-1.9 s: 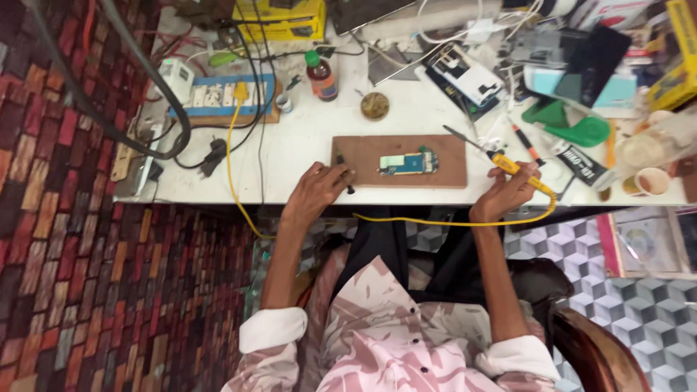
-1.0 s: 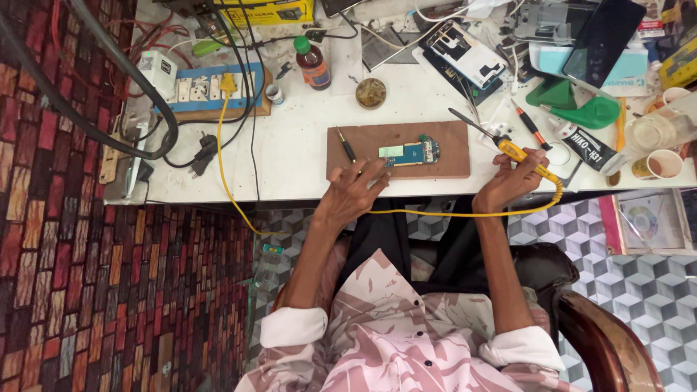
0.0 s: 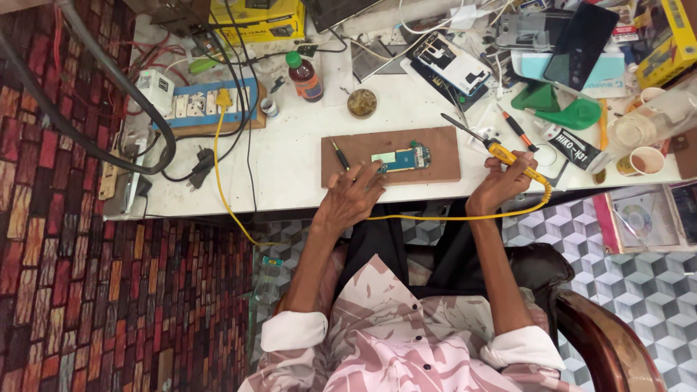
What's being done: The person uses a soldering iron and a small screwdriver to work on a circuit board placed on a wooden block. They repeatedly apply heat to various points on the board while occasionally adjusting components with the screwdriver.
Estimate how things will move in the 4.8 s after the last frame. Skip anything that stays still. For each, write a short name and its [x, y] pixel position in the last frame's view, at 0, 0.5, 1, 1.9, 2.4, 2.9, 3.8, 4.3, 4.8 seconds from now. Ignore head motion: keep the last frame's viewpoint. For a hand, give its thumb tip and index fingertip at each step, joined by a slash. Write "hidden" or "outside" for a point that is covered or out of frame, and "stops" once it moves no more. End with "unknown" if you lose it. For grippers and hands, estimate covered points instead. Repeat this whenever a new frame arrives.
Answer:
yellow soldering iron: [501, 152] [503, 156] [502, 151] [504, 151] [504, 151] [514, 146] [519, 154] [515, 152] [449, 97]
small black and yellow screwdriver: [341, 157] [341, 157] [341, 157] [331, 155] [335, 166] [340, 164] [365, 141] [369, 150] [368, 161]
left hand: [380, 190]/[380, 179] [371, 191]/[379, 188] [365, 186]/[366, 183] [374, 179]/[385, 174] [332, 180]/[353, 165] [328, 178]/[344, 162] [362, 139]/[369, 131] [370, 148]/[377, 145] [369, 160]/[372, 155]
right hand: [531, 156]/[515, 156] [532, 158]/[517, 159] [530, 153]/[516, 154] [533, 150]/[518, 154] [535, 154]/[518, 157] [544, 158]/[521, 145] [553, 163]/[527, 151] [544, 160]/[523, 152] [469, 95]/[456, 93]

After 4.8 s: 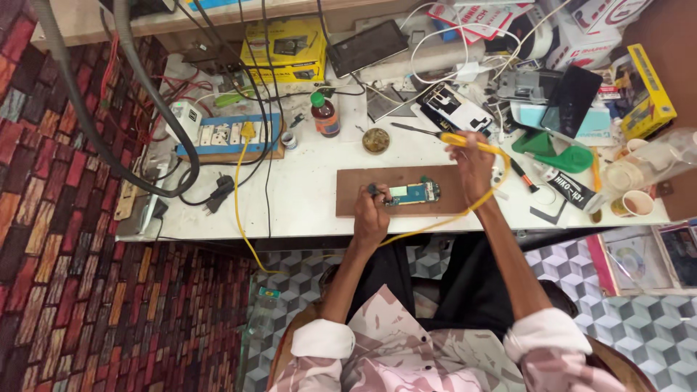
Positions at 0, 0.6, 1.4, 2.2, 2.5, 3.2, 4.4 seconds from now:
yellow soldering iron: [453, 138] [438, 137] [426, 138] [420, 141] [421, 142] [430, 134] [482, 191]
right hand: [472, 137]/[459, 135] [456, 129]/[440, 133] [440, 130]/[426, 136] [432, 133]/[421, 139] [434, 134]/[422, 139] [444, 133]/[435, 129] [511, 177]/[485, 187]

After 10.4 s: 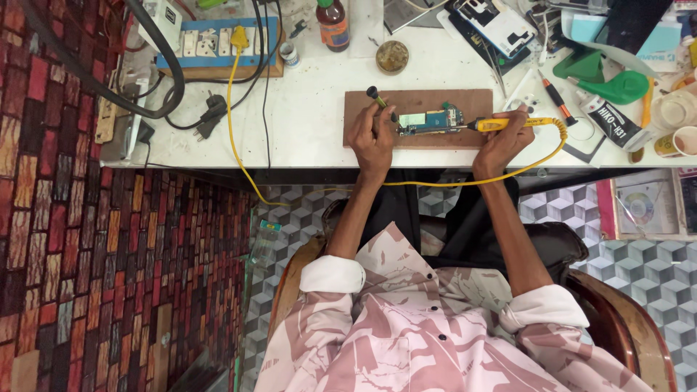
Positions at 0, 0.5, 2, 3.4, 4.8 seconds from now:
yellow soldering iron: [491, 125] [489, 125] [479, 135] [485, 133] [487, 133]
right hand: [527, 108]/[498, 120] [523, 108]/[496, 123] [510, 120]/[482, 131] [520, 118]/[491, 130] [520, 117]/[493, 130]

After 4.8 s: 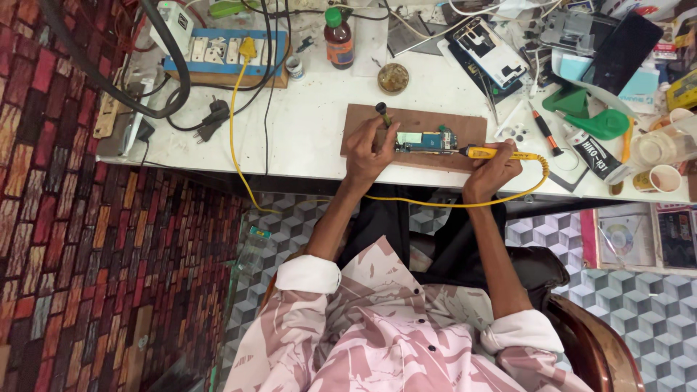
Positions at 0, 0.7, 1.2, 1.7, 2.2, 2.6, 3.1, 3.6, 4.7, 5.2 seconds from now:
yellow soldering iron: [481, 152] [481, 154] [515, 122] [477, 82] [454, 73] [455, 76] [457, 73] [452, 76] [518, 156] [492, 155]
right hand: [513, 140]/[487, 150] [512, 143]/[489, 155] [541, 117]/[521, 123] [502, 70]/[476, 81] [472, 59]/[456, 67] [468, 64]/[456, 71] [473, 64]/[461, 69] [471, 68]/[458, 71] [554, 148]/[528, 155] [529, 147]/[502, 155]

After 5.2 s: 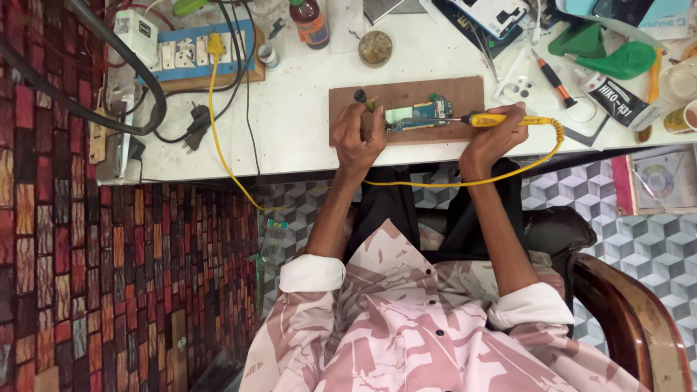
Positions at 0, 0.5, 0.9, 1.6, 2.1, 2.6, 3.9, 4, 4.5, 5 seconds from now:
yellow soldering iron: [486, 120] [481, 119] [477, 117] [478, 119] [471, 120] [475, 117] stops
right hand: [525, 105]/[497, 118] [512, 105]/[488, 114] [512, 101]/[484, 114] [512, 103]/[485, 116] [506, 101]/[479, 115] [509, 101]/[485, 115] stops

